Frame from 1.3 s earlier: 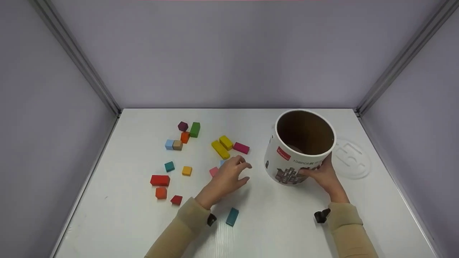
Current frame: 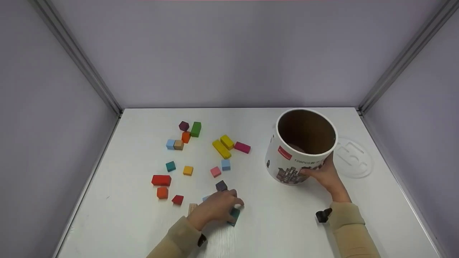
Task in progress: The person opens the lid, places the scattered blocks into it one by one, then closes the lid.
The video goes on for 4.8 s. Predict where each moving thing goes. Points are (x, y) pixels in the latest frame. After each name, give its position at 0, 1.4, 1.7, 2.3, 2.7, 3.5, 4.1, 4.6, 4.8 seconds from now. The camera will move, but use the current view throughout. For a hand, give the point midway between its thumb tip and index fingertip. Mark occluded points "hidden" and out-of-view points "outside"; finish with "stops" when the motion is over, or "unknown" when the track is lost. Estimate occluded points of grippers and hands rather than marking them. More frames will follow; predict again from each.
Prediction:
long teal block: (235, 216) (237, 210) (239, 203) (242, 192) (249, 169) (269, 133) hidden hidden hidden
left hand: (239, 214) (239, 214) (243, 207) (246, 194) (252, 170) (271, 133) (283, 127) (253, 136) (240, 144)
right hand: (311, 156) (310, 157) (311, 156) (309, 158) (305, 161) (305, 161) (302, 159) stops

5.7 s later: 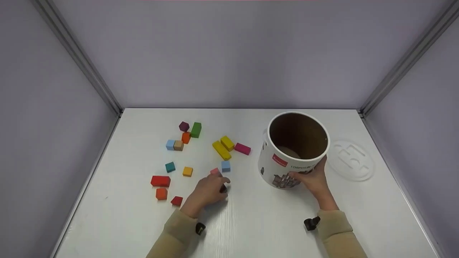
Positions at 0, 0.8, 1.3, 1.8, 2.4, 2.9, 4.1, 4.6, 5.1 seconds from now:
dark purple cube: (223, 188) (222, 189) (223, 184) (234, 169) (260, 146) (277, 136) hidden hidden hidden
left hand: (228, 189) (226, 191) (226, 185) (236, 170) (258, 146) (275, 136) (282, 138) (252, 158) (229, 183)

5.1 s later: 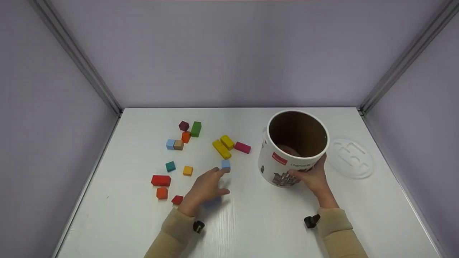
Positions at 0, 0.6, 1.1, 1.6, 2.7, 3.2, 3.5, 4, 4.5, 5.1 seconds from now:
long light blue block: (216, 197) (218, 195) (219, 196) hidden (260, 152) (277, 133) (282, 130) (284, 140) (287, 149) (287, 149)
left hand: (229, 182) (221, 197) (220, 196) (221, 189) (263, 152) (280, 132) (285, 129) (279, 133) (246, 152) (225, 168)

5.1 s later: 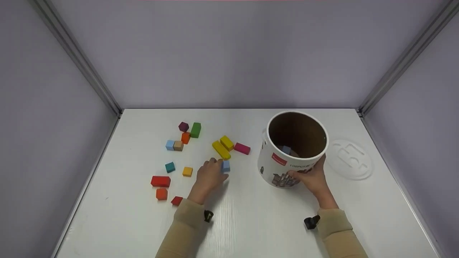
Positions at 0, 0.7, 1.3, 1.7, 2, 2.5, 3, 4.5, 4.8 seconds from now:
pink cube: hidden (219, 174) (221, 175) (222, 175) (226, 170) (245, 151) (271, 140) hidden hidden
left hand: (224, 169) (218, 179) (219, 179) (220, 179) (226, 171) (246, 151) (272, 140) (279, 134) (261, 141)

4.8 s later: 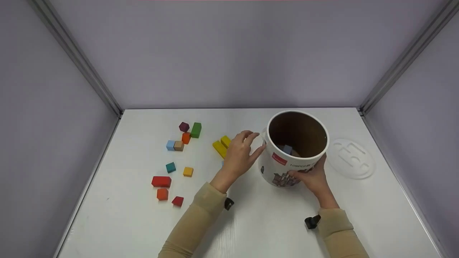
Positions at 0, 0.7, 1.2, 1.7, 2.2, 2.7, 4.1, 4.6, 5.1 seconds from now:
long magenta block: (241, 147) (241, 147) (243, 149) (245, 155) (246, 159) (249, 153) (277, 126) (289, 128) hidden
left hand: (261, 141) (245, 158) (249, 156) (246, 159) (246, 162) (248, 157) (277, 128) (290, 131) (288, 132)

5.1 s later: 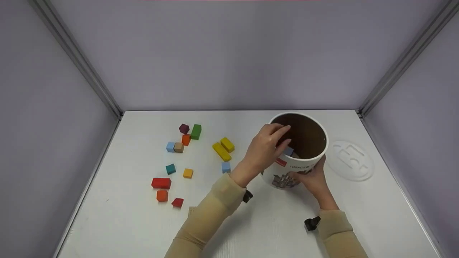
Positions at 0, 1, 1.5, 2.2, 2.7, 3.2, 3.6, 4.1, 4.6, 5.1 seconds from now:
light blue cube: (226, 167) (226, 167) (226, 167) (227, 171) (227, 172) (228, 166) (233, 159) (247, 145) (277, 135) (287, 136)
left hand: (289, 134) (238, 157) (226, 169) (225, 171) (226, 171) (227, 167) (232, 161) (246, 146) (274, 136) (285, 136)

